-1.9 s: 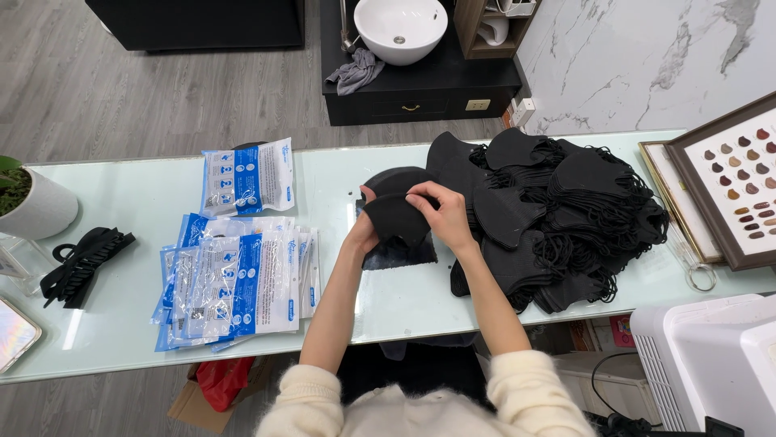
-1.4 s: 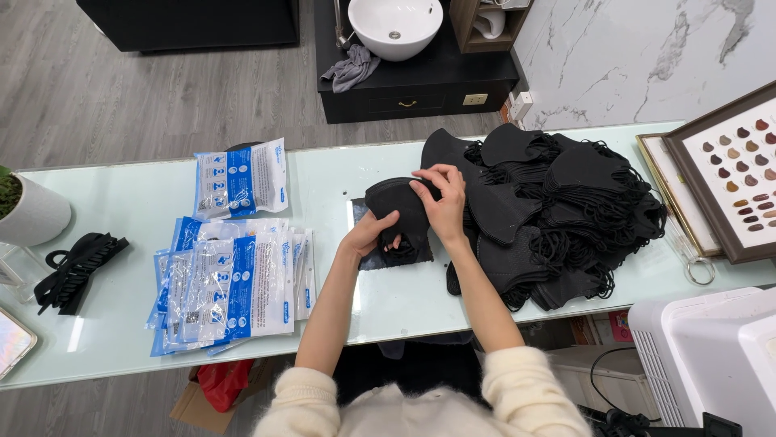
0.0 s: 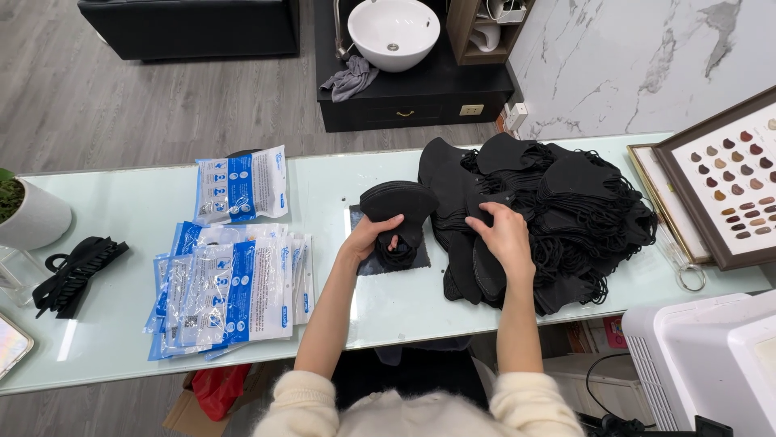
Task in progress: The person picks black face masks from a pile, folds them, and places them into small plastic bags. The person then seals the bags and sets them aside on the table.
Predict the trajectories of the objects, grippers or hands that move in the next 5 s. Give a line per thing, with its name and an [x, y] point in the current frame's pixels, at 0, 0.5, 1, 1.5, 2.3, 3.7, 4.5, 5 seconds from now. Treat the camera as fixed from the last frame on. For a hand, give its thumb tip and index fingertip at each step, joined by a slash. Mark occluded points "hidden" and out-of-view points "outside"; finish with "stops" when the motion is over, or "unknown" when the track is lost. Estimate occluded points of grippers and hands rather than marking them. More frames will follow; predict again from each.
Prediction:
stack of black face masks: [398, 211] [392, 208] [369, 201] [381, 214] [378, 201] [372, 214] [368, 212] [398, 191]
blue and white plastic mask bag: [229, 291] [229, 291] [229, 291] [229, 291] [229, 291] [229, 291] [221, 290] [335, 190]
single black face mask: [490, 215] [489, 216] [402, 247] [384, 215] hidden hidden hidden hidden
left hand: [402, 220]/[398, 201] [398, 218]/[391, 201] [361, 198]/[365, 194] [387, 217]/[384, 203] [390, 210]/[380, 201] [351, 215]/[333, 199] [258, 275]/[250, 268] [320, 197]/[316, 187]
right hand: [471, 220]/[481, 206] [491, 220]/[486, 211] [419, 230]/[417, 222] [388, 191]/[390, 185] [386, 199]/[391, 180] [379, 223]/[377, 209] [378, 221]/[379, 208] [397, 197]/[406, 179]

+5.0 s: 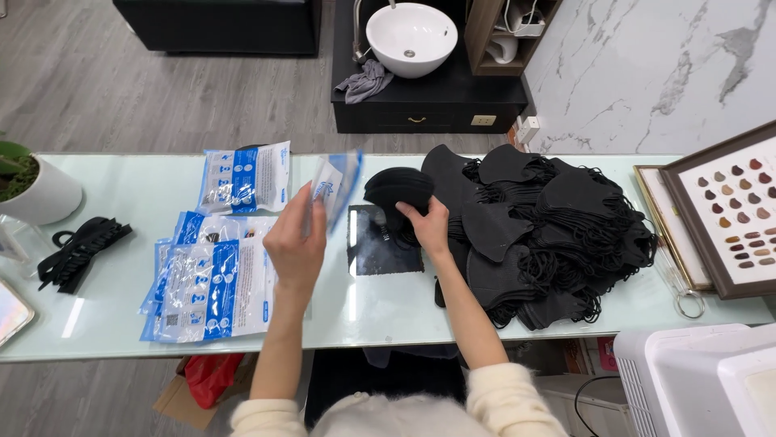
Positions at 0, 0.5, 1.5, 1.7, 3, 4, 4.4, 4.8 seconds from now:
stack of black face masks: [399, 197] [434, 181] [397, 208] [391, 217] [395, 236] hidden hidden hidden
blue and white plastic mask bag: [331, 192] [333, 229] [324, 222] [325, 218] [353, 209] [385, 210] [388, 207] [375, 188]
left hand: [317, 198]/[314, 187] [375, 228]/[372, 230] [357, 199]/[361, 198] [361, 199]/[363, 198] [394, 218]/[396, 217] [375, 194]/[354, 181] [388, 209]/[377, 199] [372, 193]/[363, 183]
right hand: [397, 202]/[408, 186] [428, 188]/[441, 177] [396, 205]/[403, 201] [385, 219]/[393, 213] [385, 218]/[393, 230] [397, 214]/[415, 193] [400, 202]/[404, 181] [391, 198]/[394, 197]

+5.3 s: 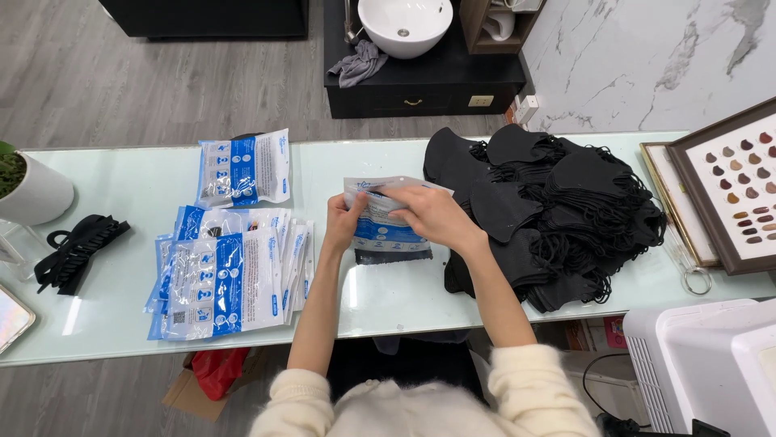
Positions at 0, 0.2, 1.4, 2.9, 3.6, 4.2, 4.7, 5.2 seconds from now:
left hand: [367, 197]/[372, 196] [363, 193]/[379, 198] [354, 183]/[362, 181] [375, 196]/[374, 192] [370, 195]/[378, 197] [369, 197]/[380, 202] [361, 189]/[368, 192] [340, 189]/[348, 194]
right hand: [393, 210]/[380, 193] [383, 205]/[368, 190] [427, 181]/[430, 176] [395, 193]/[396, 195] [381, 194]/[386, 199] [377, 199]/[377, 199] [410, 189]/[413, 196] [417, 188]/[419, 195]

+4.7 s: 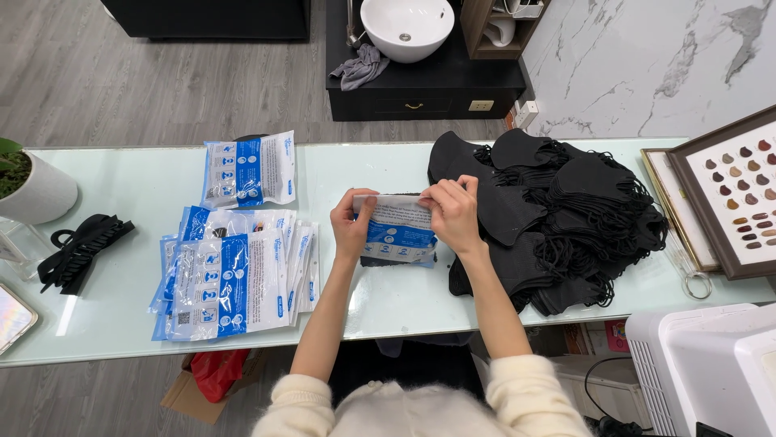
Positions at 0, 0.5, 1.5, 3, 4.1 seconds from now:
blue and white plastic mask bag: [398, 229] [390, 225] [401, 170] [228, 176] [230, 174]
left hand: [370, 194]/[377, 197] [348, 194]/[356, 198] [394, 192]/[360, 172] [251, 183]/[208, 160] [293, 183]/[271, 149]
right hand: [419, 194]/[421, 202] [425, 193]/[428, 200] [437, 174]/[430, 178] [451, 182]/[439, 182] [446, 180]/[435, 182]

